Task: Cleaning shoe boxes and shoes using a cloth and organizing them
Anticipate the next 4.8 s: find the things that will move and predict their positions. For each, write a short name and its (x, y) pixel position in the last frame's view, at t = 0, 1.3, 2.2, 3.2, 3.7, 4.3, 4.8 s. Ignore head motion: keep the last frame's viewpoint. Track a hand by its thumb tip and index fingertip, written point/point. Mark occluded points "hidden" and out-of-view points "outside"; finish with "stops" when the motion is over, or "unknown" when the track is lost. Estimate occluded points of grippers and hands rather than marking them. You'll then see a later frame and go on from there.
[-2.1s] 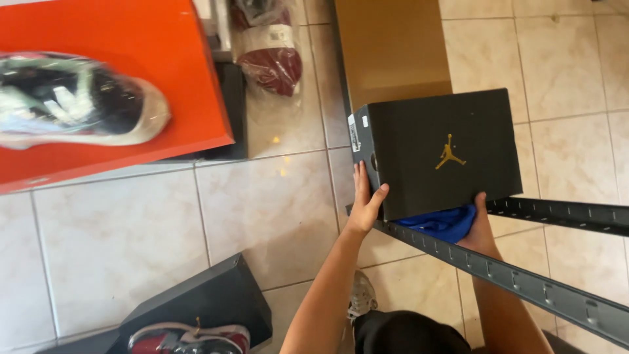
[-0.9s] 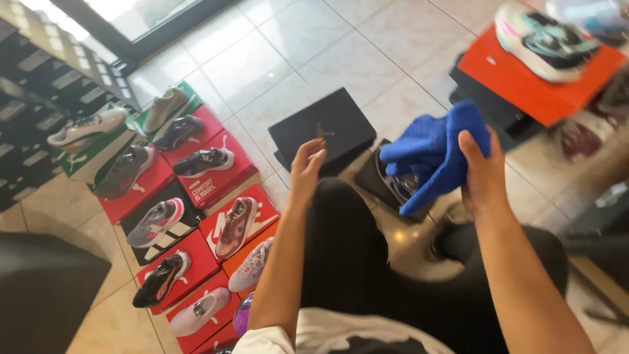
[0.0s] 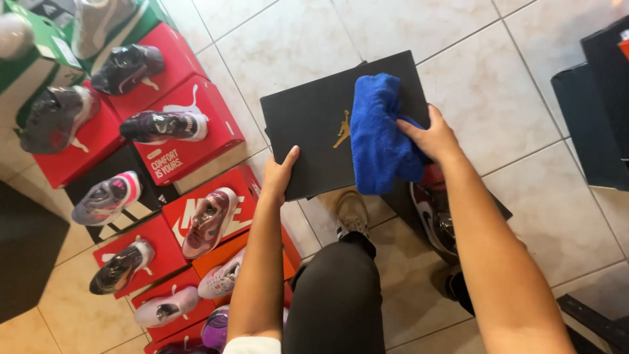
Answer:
blue cloth: (383, 133) outside outside outside outside outside outside
black Jordan shoe box: (344, 128) outside outside outside outside outside outside
left hand: (300, 146)/(291, 150) outside outside outside outside outside outside
right hand: (393, 122)/(419, 105) outside outside outside outside outside outside

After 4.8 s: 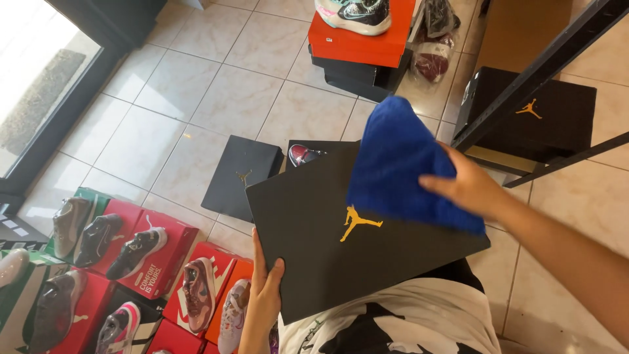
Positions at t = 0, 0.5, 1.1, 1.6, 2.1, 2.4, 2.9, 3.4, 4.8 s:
blue cloth: (405, 172) (458, 208) (364, 310) (457, 262) (317, 346) (362, 194) (333, 226) (337, 291) (299, 273)
black Jordan shoe box: (362, 226) (352, 213) (362, 207) (352, 205) (357, 213) (348, 222) (362, 208) (369, 213) (397, 213)
left hand: (280, 262)/(260, 231) (277, 257)/(257, 228) (278, 254)/(252, 224) (274, 257)/(250, 227) (277, 262)/(254, 229) (277, 266)/(252, 231) (309, 256)/(289, 214) (334, 306)/(325, 264) (298, 321)/(292, 276)
right hand: (422, 185)/(433, 144) (484, 211)/(469, 223) (354, 325)/(363, 322) (457, 267)/(453, 271) outside/(330, 353) (375, 254)/(367, 224) (413, 200)/(411, 160) (429, 190)/(426, 162) (454, 184)/(445, 152)

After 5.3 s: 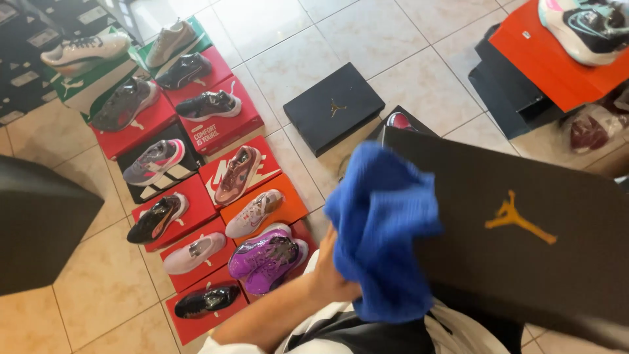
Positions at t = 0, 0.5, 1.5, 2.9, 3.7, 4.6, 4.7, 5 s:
blue cloth: (383, 231) (464, 25) (560, 25) (527, 2) (531, 56) outside outside (545, 29)
black Jordan shoe box: (515, 232) (553, 191) (495, 162) (487, 160) (485, 159) (463, 157) (458, 151) (473, 154)
left hand: (383, 260)/(382, 197) (450, 45)/outside (525, 72)/(568, 20) (517, 58)/(534, 2) (511, 103)/(546, 58) (593, 150)/outside (613, 173)/outside (518, 80)/(551, 23)

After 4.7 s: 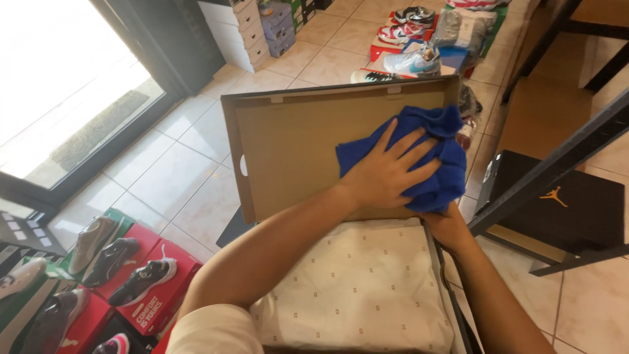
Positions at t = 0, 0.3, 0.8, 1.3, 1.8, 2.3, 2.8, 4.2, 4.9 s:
blue cloth: (413, 157) (319, 136) (358, 189) outside outside outside (297, 290) (395, 128) (478, 133)
black Jordan shoe box: (344, 221) (350, 220) (355, 219) (351, 284) (360, 288) (374, 286) (391, 193) (455, 121) (554, 142)
left hand: (421, 195)/(437, 162) (327, 168)/(321, 131) (338, 199)/(356, 191) (163, 348)/(163, 336) (211, 331)/(230, 321) (263, 318)/(280, 298) (293, 228)/(303, 213) (406, 115)/(396, 120) (497, 130)/(481, 123)
right hand: (417, 211)/(418, 193) (417, 204)/(422, 185) (417, 204)/(419, 185) (470, 226)/(446, 224) (445, 281)/(444, 251) (464, 275)/(449, 271) (526, 212)/(494, 205) (527, 137)/(513, 149) outside/(608, 169)

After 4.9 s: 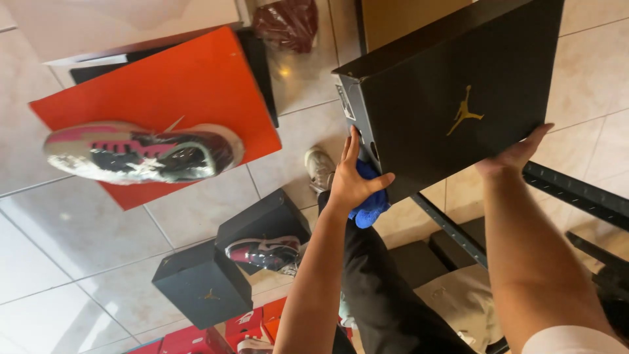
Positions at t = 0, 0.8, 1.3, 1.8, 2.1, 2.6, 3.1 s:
blue cloth: (370, 202) (383, 196) (394, 201) (392, 203) (368, 214) (247, 315) (219, 314)
black Jordan shoe box: (454, 103) (465, 120) (478, 125) (476, 126) (437, 128) stops
left hand: (389, 179)/(352, 128) (409, 174)/(381, 131) (425, 165)/(393, 136) (414, 171)/(387, 144) (344, 196)/(351, 195) (225, 321)/(240, 314) (220, 325)/(219, 323)
right hand: (548, 128)/(514, 105) (550, 88)/(541, 96) (558, 96)/(553, 103) (546, 99)/(569, 81) (471, 87)/(497, 68) outside/(232, 319) (215, 313)/(199, 300)

